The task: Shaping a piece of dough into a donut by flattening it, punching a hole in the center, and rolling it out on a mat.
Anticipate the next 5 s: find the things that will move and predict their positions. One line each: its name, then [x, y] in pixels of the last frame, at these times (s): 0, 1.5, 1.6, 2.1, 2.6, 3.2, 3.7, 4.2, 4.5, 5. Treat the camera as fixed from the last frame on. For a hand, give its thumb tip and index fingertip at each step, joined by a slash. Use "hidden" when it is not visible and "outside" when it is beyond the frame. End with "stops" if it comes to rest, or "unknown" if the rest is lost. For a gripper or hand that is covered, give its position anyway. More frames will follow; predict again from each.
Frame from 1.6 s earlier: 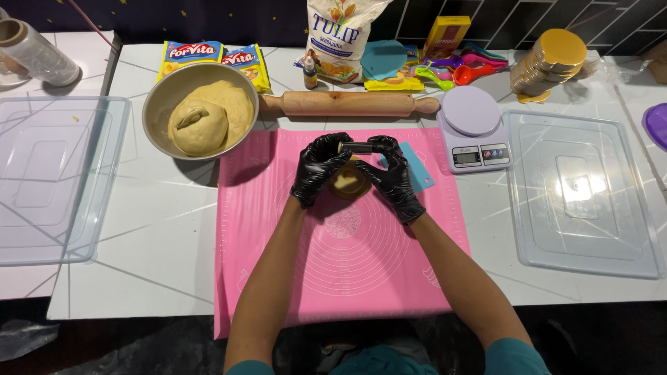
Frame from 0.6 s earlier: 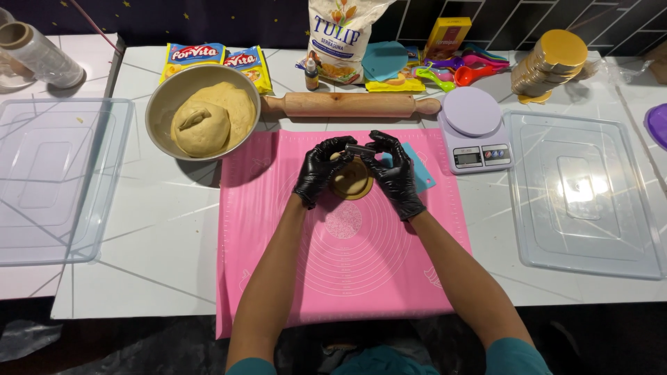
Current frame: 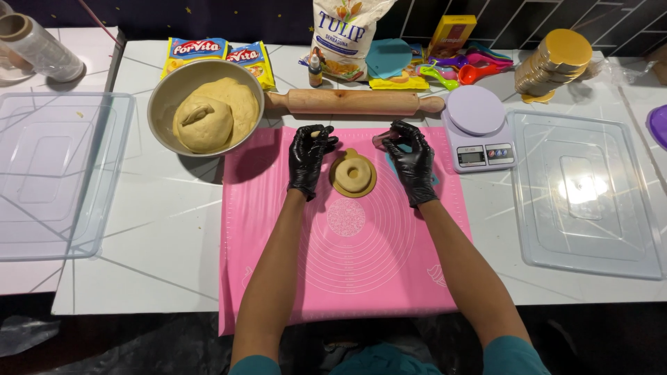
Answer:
small dough plug: [316, 133] [204, 120] stops
left hand: [326, 133]/[321, 127] [261, 109]/[252, 98] [288, 119]/[284, 111] [328, 165]/[320, 138] [359, 206]/[338, 150] [360, 210]/[342, 156] [350, 182]/[343, 147] [347, 148]/[364, 140] [346, 152]/[359, 147] [343, 146]/[359, 142]
right hand: [386, 139]/[397, 124] [381, 138]/[391, 125] [380, 138]/[390, 127] [378, 147]/[387, 124] [377, 167]/[384, 161] [373, 160]/[378, 158] [372, 164]/[369, 153] [368, 160]/[364, 140] [370, 153]/[364, 136] [376, 162]/[359, 148]

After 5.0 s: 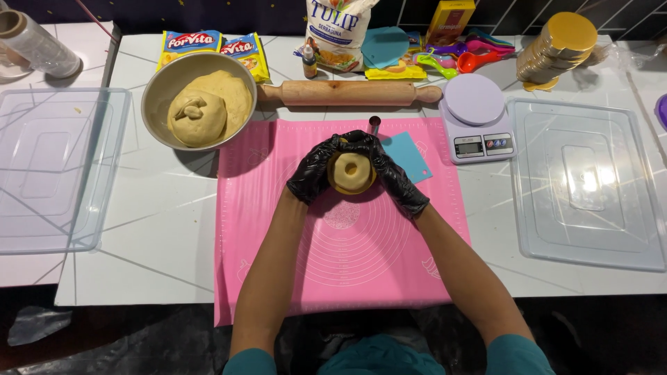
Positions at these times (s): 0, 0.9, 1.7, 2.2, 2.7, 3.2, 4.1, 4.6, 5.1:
dough donut on a round gold board: [352, 170] [341, 155] [347, 161] [349, 157] [349, 156] [338, 158] [350, 135] [343, 142] [361, 127]
left hand: [333, 136]/[350, 132] [327, 123]/[335, 114] [351, 137]/[349, 120] [339, 119]/[345, 115] [360, 131]/[352, 115] [320, 130]/[341, 123] [325, 128]/[325, 105] [325, 130]/[334, 109] [331, 132]/[333, 110]
right hand: [365, 152]/[349, 138] [349, 158]/[342, 135] [332, 184]/[350, 127] [335, 177]/[355, 129] [336, 174]/[352, 131] [355, 153]/[352, 144] [361, 148]/[363, 133] [357, 152]/[358, 138] [369, 142]/[374, 127]

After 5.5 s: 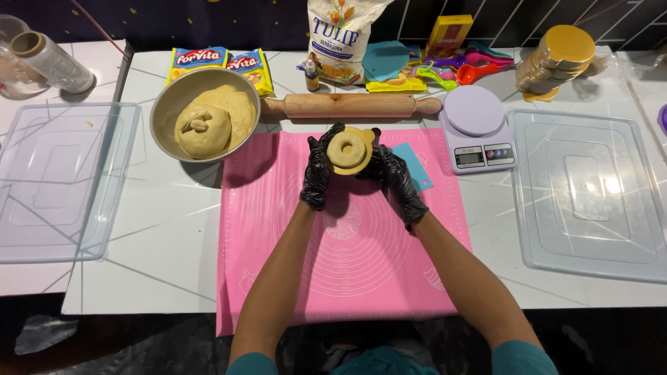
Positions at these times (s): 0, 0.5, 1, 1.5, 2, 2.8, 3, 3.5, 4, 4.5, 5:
dough donut on a round gold board: [348, 150] [357, 140] [353, 142] [351, 150] [351, 160] [345, 168] [341, 157] [343, 163] [343, 162] [356, 141] [351, 148]
left hand: [331, 145]/[333, 123] [329, 138]/[333, 119] [346, 147]/[333, 126] [337, 148]/[329, 126] [327, 139]/[336, 121] [328, 140]/[353, 141] [310, 131]/[344, 125] [329, 145]/[346, 138] [326, 136]/[347, 129] [339, 134]/[348, 121] [337, 141]/[343, 123]
right hand: [373, 151]/[365, 147] [371, 153]/[378, 141] [370, 156]/[380, 143] [369, 156]/[376, 142] [372, 153]/[372, 143] [363, 161]/[361, 157] [361, 159]/[359, 154] [359, 164]/[357, 160] [359, 165]/[357, 159] [363, 163]/[364, 148] [361, 162]/[358, 148]

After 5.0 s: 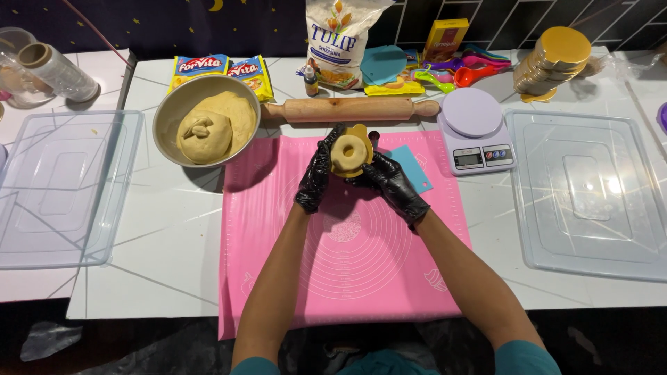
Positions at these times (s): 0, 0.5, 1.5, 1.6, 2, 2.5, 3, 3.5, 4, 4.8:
dough donut on a round gold board: [350, 152] [348, 150] [350, 149] [351, 149] [348, 150] [350, 152] [351, 152] [347, 155] [351, 150] [360, 142]
left hand: [337, 146]/[342, 128] [341, 149]/[337, 123] [316, 139]/[339, 121] [322, 141]/[339, 121] [325, 143]/[337, 121] [343, 150]/[336, 127] [340, 147]/[335, 129] [333, 151]/[328, 138] [336, 140]/[326, 119] [350, 147]/[343, 127]
right hand: [361, 166]/[358, 152] [360, 169]/[358, 153] [369, 156]/[361, 151] [369, 156]/[364, 149] [367, 159]/[364, 150] [367, 159]/[364, 150] [367, 160]/[365, 149] [368, 160]/[365, 150] [371, 157]/[368, 148] [374, 157]/[374, 144]

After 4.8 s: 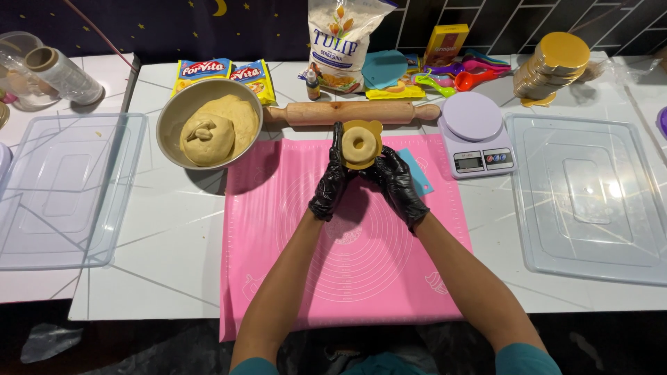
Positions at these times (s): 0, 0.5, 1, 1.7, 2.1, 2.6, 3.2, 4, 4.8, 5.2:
dough donut on a round gold board: [360, 145] [355, 148] [361, 144] [353, 152] [350, 155] [347, 155] [348, 167] [349, 149] [547, 127] [537, 135]
left hand: [349, 150]/[343, 130] [344, 162]/[333, 140] [356, 157]/[338, 131] [342, 148]/[337, 125] [343, 152]/[339, 127] [338, 147]/[333, 123] [336, 149]/[336, 131] [338, 149]/[325, 124] [310, 142]/[305, 129] [309, 142]/[306, 130]
right hand: [374, 160]/[373, 147] [377, 154]/[368, 148] [375, 157]/[373, 147] [369, 159]/[367, 147] [368, 161]/[366, 149] [364, 165]/[359, 159] [369, 161]/[365, 160] [363, 168]/[360, 165] [562, 141]/[554, 143] [553, 143]/[550, 142]

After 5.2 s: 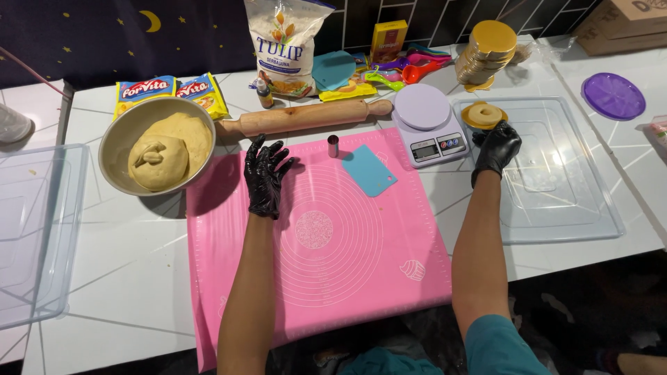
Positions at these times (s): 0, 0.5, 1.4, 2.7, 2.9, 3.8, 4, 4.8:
large round dough lump: [158, 162] [158, 162] [158, 162] [161, 160] [156, 155] [119, 143] [112, 134] [328, 171]
left hand: [268, 149]/[263, 137] [267, 149]/[263, 137] [277, 147]/[268, 133] [168, 128]/[155, 132] [156, 125]/[143, 129] [61, 137]/[58, 132] [51, 140]/[73, 117] [266, 151]/[272, 126]
right hand: [498, 120]/[496, 119] [490, 124]/[504, 118] [382, 127]/[387, 124] [324, 174]/[322, 170] [325, 174]/[324, 170] [328, 176]/[320, 163] [332, 174]/[320, 164] [303, 185]/[315, 145]

